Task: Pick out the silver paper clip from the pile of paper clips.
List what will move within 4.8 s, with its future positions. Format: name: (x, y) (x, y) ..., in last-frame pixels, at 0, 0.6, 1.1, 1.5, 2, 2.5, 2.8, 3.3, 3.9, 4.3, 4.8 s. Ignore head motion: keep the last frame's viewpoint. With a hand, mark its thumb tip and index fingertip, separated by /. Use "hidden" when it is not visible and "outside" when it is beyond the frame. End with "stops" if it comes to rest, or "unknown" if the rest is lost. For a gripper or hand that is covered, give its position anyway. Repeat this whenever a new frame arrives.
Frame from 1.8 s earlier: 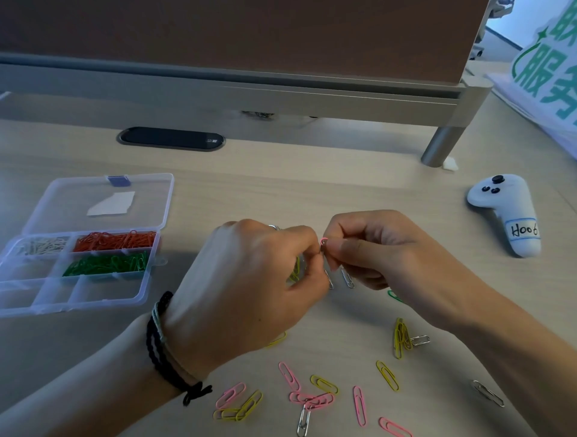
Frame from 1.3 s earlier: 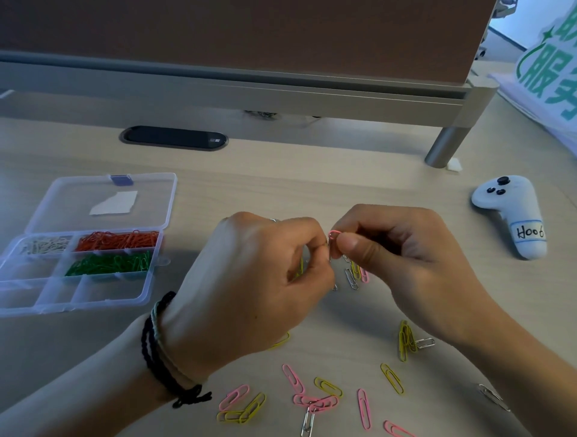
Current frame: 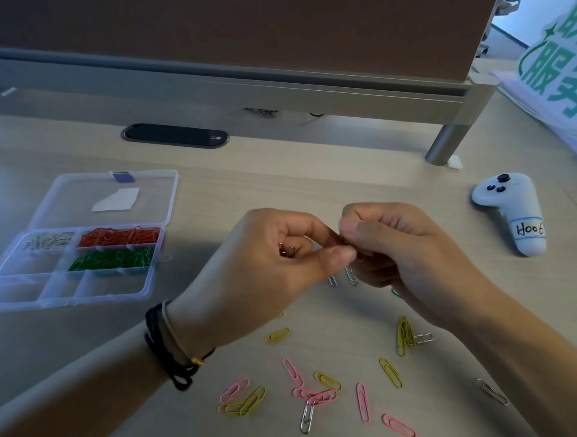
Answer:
bunch of silver paper clips: (286, 250) (275, 245) (267, 241) (262, 245) (256, 250) (251, 254) hidden hidden hidden (270, 228) hidden
left hand: (351, 251)/(343, 263) (322, 242)/(315, 262) (276, 219)/(282, 231) (326, 253)/(317, 274) (301, 262)/(303, 272) (267, 230)/(273, 240) (293, 217)/(267, 238) (310, 244)/(307, 238) (299, 245)/(304, 241) (279, 211)/(276, 228) (311, 256)/(310, 261)
right hand: (341, 226)/(373, 258) (331, 242)/(348, 254) (349, 299)/(338, 301) (377, 255)/(379, 279) (346, 254)/(352, 249) (337, 264)/(346, 262) (383, 228)/(391, 235) (383, 207)/(397, 218) (342, 238)/(366, 248) (347, 252)/(364, 241) (420, 237)/(430, 245)

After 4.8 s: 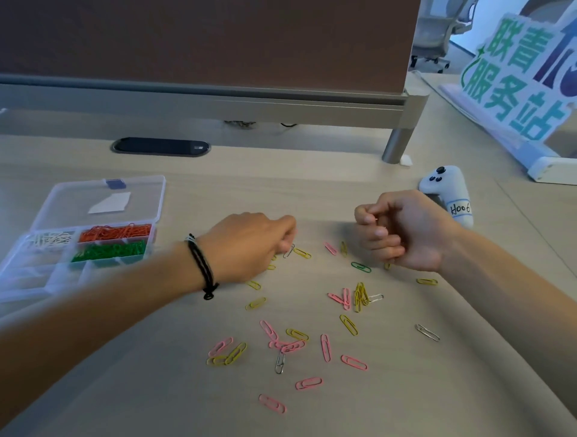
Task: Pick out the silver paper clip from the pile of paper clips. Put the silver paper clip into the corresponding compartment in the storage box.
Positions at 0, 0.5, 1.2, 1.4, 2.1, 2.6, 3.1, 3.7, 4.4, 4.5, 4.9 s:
clear plastic storage box: (84, 239) (84, 239) (84, 239) (84, 239) (84, 239) (84, 239) (84, 239) (84, 239) (84, 239) (84, 239) (72, 236)
bunch of silver paper clips: hidden hidden hidden hidden hidden hidden (350, 257) (251, 228) (38, 236) outside hidden
silver paper clip: (427, 332) (427, 332) (427, 332) (427, 332) (427, 332) (417, 340) hidden hidden hidden hidden hidden
left hand: (283, 240)/(283, 244) (279, 231)/(288, 225) (286, 229)/(290, 229) (294, 219)/(288, 228) (436, 309)/(407, 322) (389, 320)/(392, 321) (366, 246)/(365, 261) (253, 210)/(254, 202) (27, 214)/outside outside (2, 181)/outside
right hand: (368, 217)/(374, 221) (370, 291)/(364, 288) (374, 259)/(397, 270) (379, 249)/(405, 267) (490, 313)/(478, 329) (438, 327)/(437, 322) (427, 291)/(439, 304) (255, 158)/(246, 177) (82, 193)/(64, 169) (50, 245)/(41, 193) (53, 306)/(24, 203)

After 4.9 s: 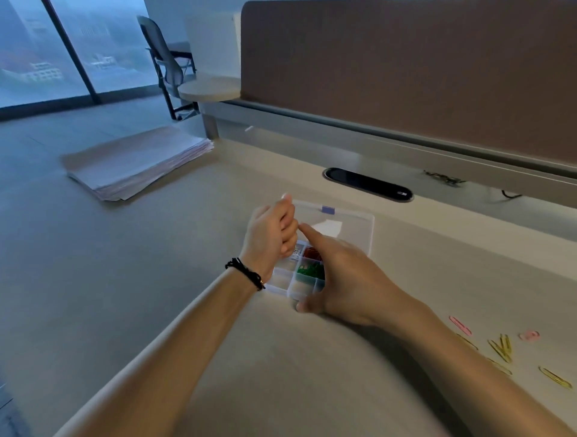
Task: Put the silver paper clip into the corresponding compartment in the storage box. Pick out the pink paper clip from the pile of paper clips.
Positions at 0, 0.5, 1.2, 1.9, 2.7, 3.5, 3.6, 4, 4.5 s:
bunch of silver paper clips: hidden hidden (279, 259) (291, 264) stops
left hand: (287, 194)/(280, 227) (285, 196)/(287, 234) (281, 195)/(296, 244) (271, 203)/(288, 232) (277, 253)/(293, 241) (409, 351)/(420, 352) (456, 431)/(464, 423) outside outside
right hand: (292, 307)/(297, 216) (293, 313)/(295, 221) (293, 311)/(294, 226) (300, 312)/(301, 225) (308, 297)/(305, 288) (416, 336)/(408, 334) (468, 388)/(462, 386) outside outside

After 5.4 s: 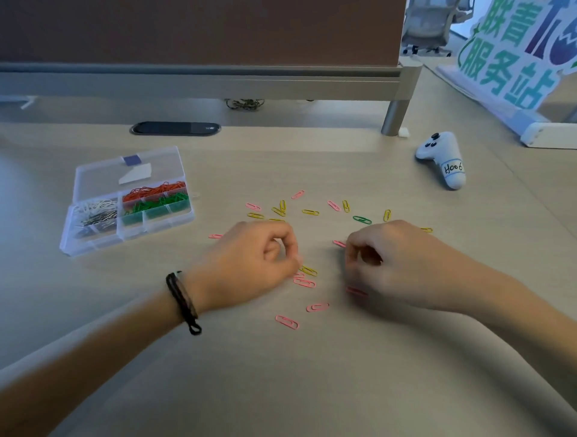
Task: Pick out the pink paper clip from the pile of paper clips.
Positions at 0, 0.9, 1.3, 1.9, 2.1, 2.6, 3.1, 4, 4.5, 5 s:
bunch of pink paper clips: hidden hidden hidden (206, 252) (202, 274) (198, 253) (194, 235) (217, 235) (208, 203) (249, 192)
left hand: (300, 262)/(287, 265) (327, 254)/(324, 252) (287, 333)/(284, 321) (211, 244)/(206, 259) (229, 241)/(201, 266) (237, 250)/(235, 252) (209, 226)/(207, 229) (230, 233)/(224, 230) (211, 189)/(208, 203) (266, 177)/(268, 184)
right hand: (355, 264)/(360, 276) (317, 245)/(312, 257) (304, 306)/(317, 292) (300, 274)/(315, 280) (291, 236)/(310, 242) (274, 260)/(298, 252) (276, 258)/(279, 266) (257, 189)/(261, 207) (248, 204)/(257, 194) (297, 143)/(316, 148)

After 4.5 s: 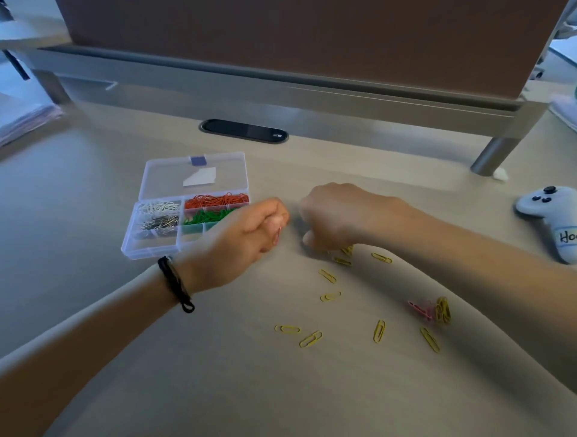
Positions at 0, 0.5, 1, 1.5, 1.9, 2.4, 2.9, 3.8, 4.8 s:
bunch of pink paper clips: (275, 234) (319, 225) (350, 233) (390, 243) (392, 276) (384, 255) (369, 248) hidden hidden
left hand: (281, 218)/(276, 235) (340, 211)/(343, 221) (362, 214)/(372, 213) (410, 230)/(404, 240) (438, 271)/(406, 254) (424, 260)/(431, 238) (391, 228)/(405, 226) (392, 252)/(378, 270) (436, 294)/(419, 282)
right hand: (312, 235)/(325, 227) (385, 180)/(410, 192) (407, 243)/(420, 239) (437, 240)/(474, 252) (448, 279)/(492, 301) (413, 303)/(446, 302) (409, 300)/(419, 307) (438, 246)/(442, 252) (439, 252)/(451, 279)

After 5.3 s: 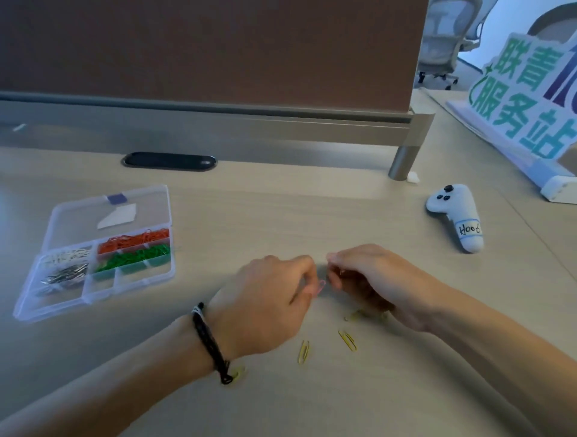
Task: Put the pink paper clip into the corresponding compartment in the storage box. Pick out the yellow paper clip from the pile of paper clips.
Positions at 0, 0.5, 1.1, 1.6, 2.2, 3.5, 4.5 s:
clear plastic storage box: (103, 250) (103, 250) (103, 250) (103, 250) (103, 250) (82, 252) (81, 247)
bunch of pink paper clips: hidden (80, 272) (4, 254) (33, 265) (6, 269) (52, 303) (52, 303)
left hand: (319, 278)/(312, 286) (63, 227)/(78, 227) outside outside/(27, 214) outside (30, 226)/(55, 266) (61, 241)/(88, 262)
right hand: (324, 256)/(338, 288) (138, 244)/(133, 268) outside/(33, 280) outside/(1, 215) outside (105, 311)/(65, 236) (120, 292)/(95, 220)

